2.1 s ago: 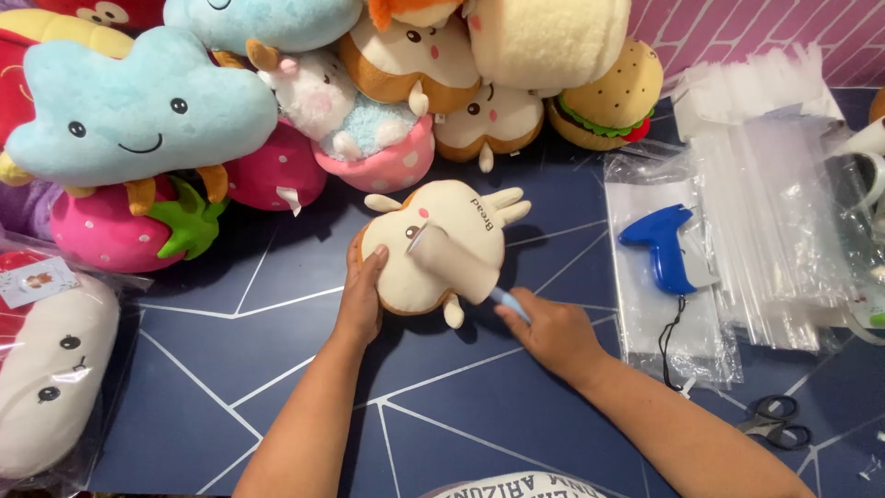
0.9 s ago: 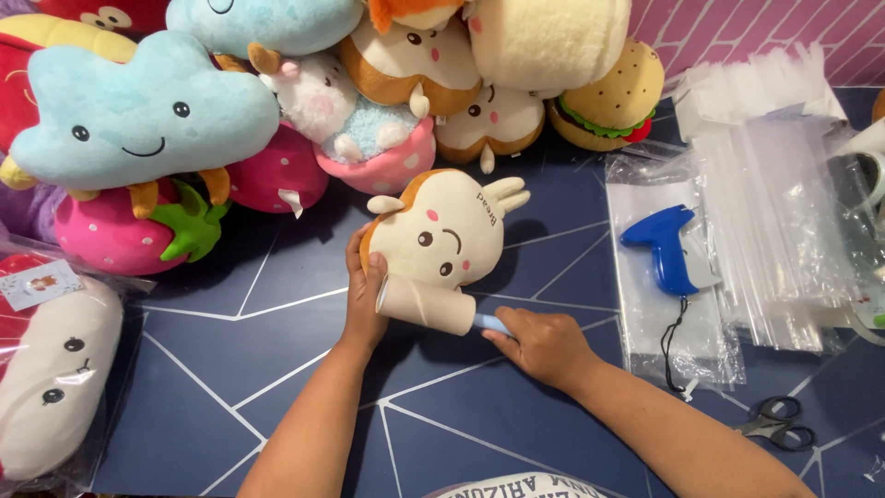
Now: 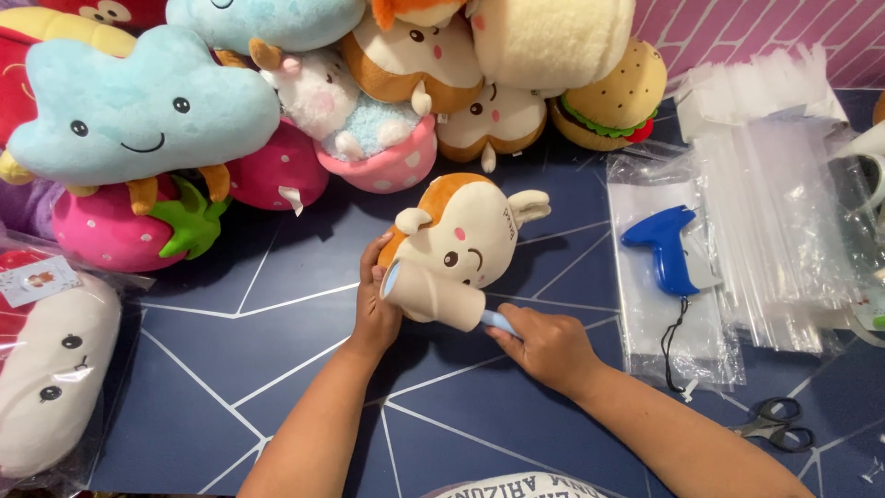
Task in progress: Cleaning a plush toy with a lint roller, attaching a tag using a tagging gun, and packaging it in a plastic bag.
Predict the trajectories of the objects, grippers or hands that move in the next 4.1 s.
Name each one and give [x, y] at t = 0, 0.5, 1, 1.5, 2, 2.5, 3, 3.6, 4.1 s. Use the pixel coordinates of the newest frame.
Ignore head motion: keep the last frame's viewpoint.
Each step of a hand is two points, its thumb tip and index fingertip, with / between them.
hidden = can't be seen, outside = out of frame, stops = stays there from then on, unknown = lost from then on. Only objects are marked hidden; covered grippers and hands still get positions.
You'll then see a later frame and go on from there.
bread slice plush toy: [454, 241] [442, 236] [437, 242] [433, 243] [431, 242] [431, 240] [436, 235] [446, 241] [454, 238]
lint roller with blue handle: [447, 300] [443, 300] [457, 280] [471, 258] [458, 278] [463, 273] [453, 289] [480, 252] [460, 285]
left hand: [370, 268]/[386, 237] [366, 259]/[380, 233] [386, 245]/[372, 232] [380, 240]/[372, 233] [376, 240]/[370, 236] [380, 244]/[366, 233] [386, 259]/[363, 229] [418, 282]/[383, 237] [446, 308]/[397, 237]
right hand: [491, 329]/[502, 314] [486, 328]/[498, 310] [497, 316]/[509, 301] [510, 304]/[522, 298] [499, 314]/[510, 308] [503, 315]/[515, 307] [494, 321]/[505, 309] [514, 300]/[528, 291] [504, 318]/[513, 301]

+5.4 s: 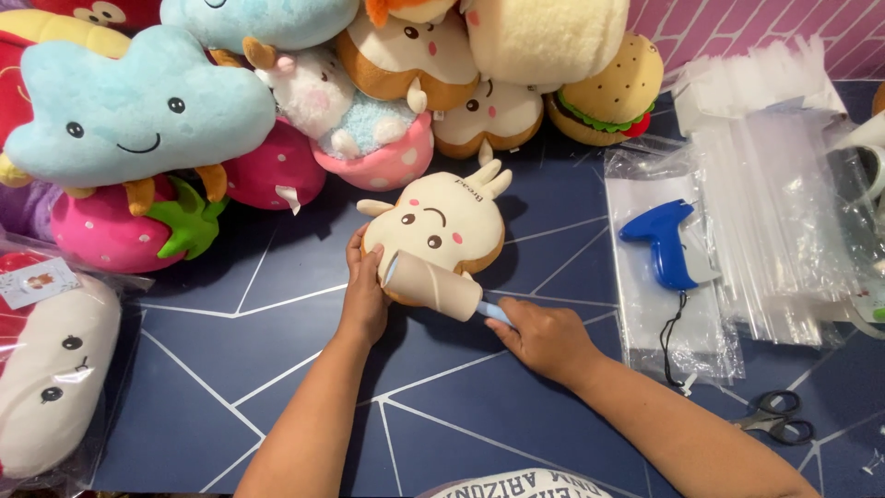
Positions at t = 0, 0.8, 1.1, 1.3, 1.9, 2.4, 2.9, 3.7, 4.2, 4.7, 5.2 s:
bread slice plush toy: [436, 235] [432, 238] [431, 239] [436, 241] [443, 248] [433, 241] [434, 242] [430, 243] [438, 249] [444, 253] [452, 251]
lint roller with blue handle: [444, 290] [514, 218] [479, 249] [514, 218] [526, 208] [525, 219] [504, 230] [496, 245] [510, 233] [514, 229] [482, 262]
left hand: [375, 247]/[367, 229] [377, 247]/[370, 230] [377, 256]/[367, 230] [389, 263]/[375, 229] [415, 299]/[404, 262] [379, 257]/[366, 228] [412, 258]/[386, 252] [416, 274]/[371, 212] [431, 293]/[381, 221] [440, 303]/[390, 230] [445, 306]/[396, 237]
right hand: [491, 324]/[505, 310] [533, 271]/[550, 282] [514, 294]/[531, 296] [535, 272]/[546, 283] [548, 264]/[550, 285] [548, 261]/[555, 289] [534, 271]/[537, 264] [523, 286]/[538, 283] [534, 280]/[543, 275] [536, 279]/[545, 274] [515, 301]/[524, 288]

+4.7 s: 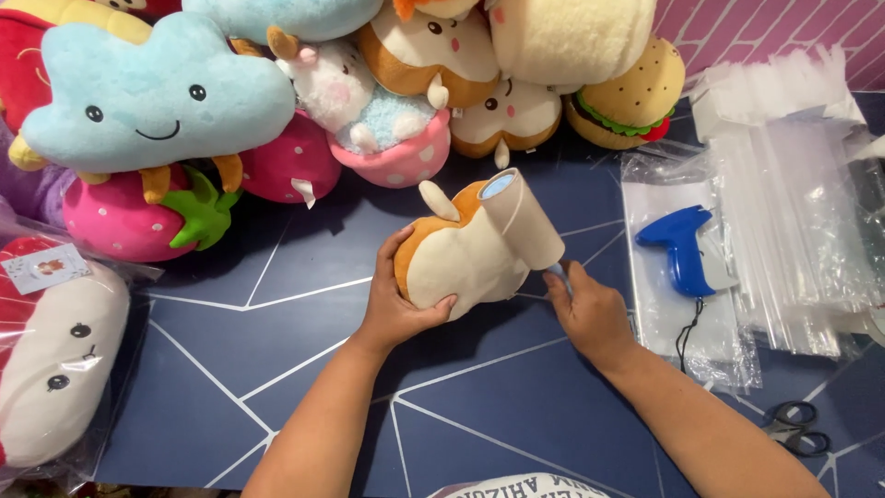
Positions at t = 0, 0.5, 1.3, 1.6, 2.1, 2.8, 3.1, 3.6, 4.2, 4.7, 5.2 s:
bread slice plush toy: [460, 252] [468, 251] [471, 250] [469, 247] [466, 246] [464, 246] [463, 246] [456, 245] [444, 236] [438, 234] [436, 238]
lint roller with blue handle: [528, 231] [497, 263] [488, 274] [470, 298] [478, 291] [491, 271] [489, 272] [490, 263] [463, 290] [466, 288] [511, 239]
left hand: [454, 303]/[406, 228] [459, 306]/[412, 235] [460, 305]/[413, 234] [458, 309]/[408, 232] [457, 303]/[408, 229] [453, 300]/[402, 231] [450, 296]/[400, 229] [441, 285]/[391, 225] [398, 248]/[376, 225] [388, 243]/[372, 225] [388, 243]/[374, 225]
right hand: [551, 282]/[558, 277] [530, 304]/[538, 290] [523, 311]/[532, 293] [510, 327]/[519, 307] [508, 319]/[519, 302] [524, 305]/[534, 288] [522, 310]/[529, 296] [525, 304]/[534, 298] [505, 318]/[519, 314] [506, 318]/[521, 314] [535, 289]/[551, 294]

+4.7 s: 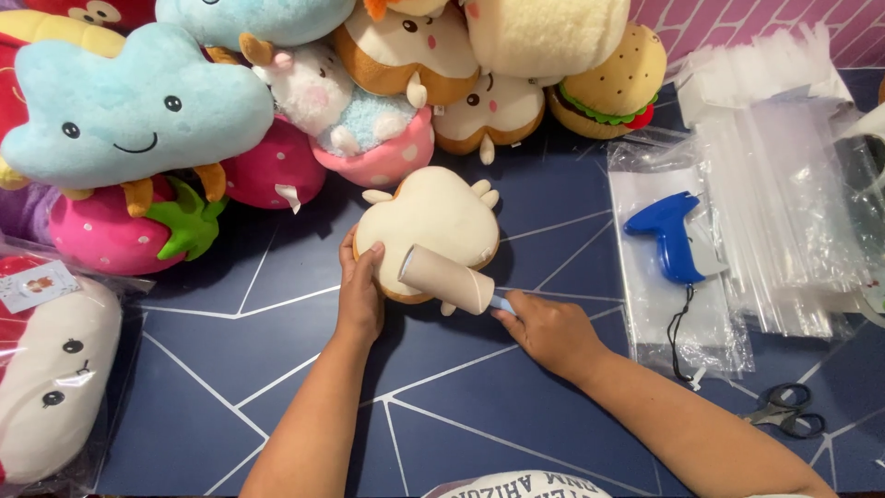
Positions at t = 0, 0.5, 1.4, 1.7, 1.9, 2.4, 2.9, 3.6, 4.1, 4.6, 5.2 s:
bread slice plush toy: [427, 232] [425, 237] [438, 239] [444, 236] [448, 242] [454, 248] [449, 242] [432, 248] [432, 248] [463, 266] [467, 270]
lint roller with blue handle: [458, 285] [501, 234] [470, 269] [447, 304] [474, 272] [473, 275] [461, 282] [510, 224] [512, 223] [526, 220] [533, 215]
left hand: [376, 243]/[361, 226] [376, 244]/[362, 226] [365, 250]/[371, 221] [350, 252]/[382, 212] [357, 259]/[393, 220] [362, 266]/[404, 238] [415, 276]/[381, 236] [387, 274]/[369, 239] [387, 274]/[370, 239] [432, 286]/[404, 252] [442, 302]/[411, 260]
right hand: [498, 313]/[513, 308] [526, 283]/[543, 287] [510, 303]/[520, 288] [494, 324]/[505, 304] [511, 308]/[518, 286] [509, 311]/[515, 289] [500, 314]/[508, 294] [528, 276]/[543, 297] [530, 275]/[545, 297] [513, 291]/[539, 278] [516, 283]/[539, 279]

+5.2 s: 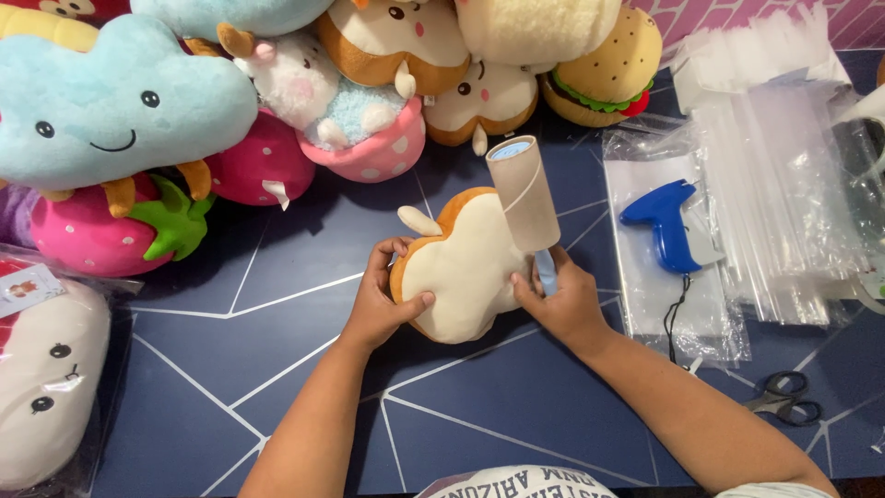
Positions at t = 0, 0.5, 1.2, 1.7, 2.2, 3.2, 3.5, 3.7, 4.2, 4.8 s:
bread slice plush toy: [460, 266] [439, 247] [431, 247] [420, 242] [417, 228] [447, 237] [437, 238] [446, 233] [447, 224] [429, 232]
lint roller with blue handle: [527, 208] [458, 269] [508, 220] [498, 231] [503, 226] [476, 261] [503, 235] [464, 276] [458, 285] [513, 219]
left hand: [435, 298]/[403, 256] [395, 264]/[371, 242] [389, 260]/[368, 237] [372, 252]/[356, 235] [392, 272]/[355, 230] [422, 298]/[395, 251] [429, 299]/[384, 228] [431, 302]/[390, 234] [435, 304]/[393, 223] [415, 296]/[381, 237]
right hand: [511, 277]/[534, 272] [499, 300]/[509, 291] [532, 272]/[544, 283] [524, 280]/[536, 298] [524, 277]/[537, 298] [513, 301]/[521, 294] [531, 285]/[533, 283] [507, 310]/[512, 294] [501, 311]/[504, 294] [540, 271]/[539, 272]

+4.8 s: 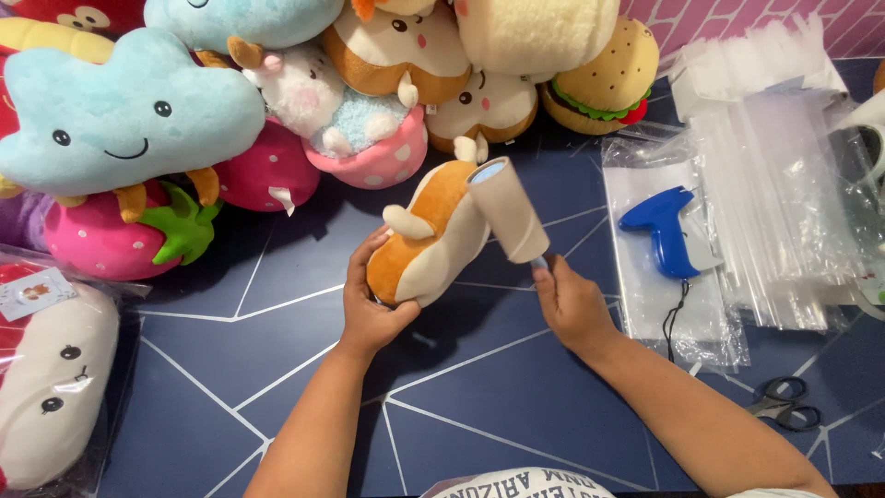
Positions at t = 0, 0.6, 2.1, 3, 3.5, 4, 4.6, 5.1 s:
bread slice plush toy: [430, 234] [439, 244] [440, 230] [445, 231] [411, 226] [430, 245] [445, 263] [469, 275]
lint roller with blue handle: [513, 221] [518, 218] [475, 260] [468, 263] [555, 187] [716, 222] [745, 235] [745, 235]
left hand: [416, 297]/[383, 239] [423, 290]/[413, 266] [426, 292]/[404, 244] [432, 289]/[408, 249] [386, 281]/[348, 232] [370, 278]/[369, 221] [376, 263]/[381, 218] [428, 324]/[393, 246]
right hand: [539, 273]/[539, 274] [538, 273]/[541, 269] [512, 303]/[520, 287] [504, 306]/[513, 285] [576, 253]/[583, 238] [718, 277]/[720, 254] [565, 328]/[585, 269] [518, 338]/[539, 283]

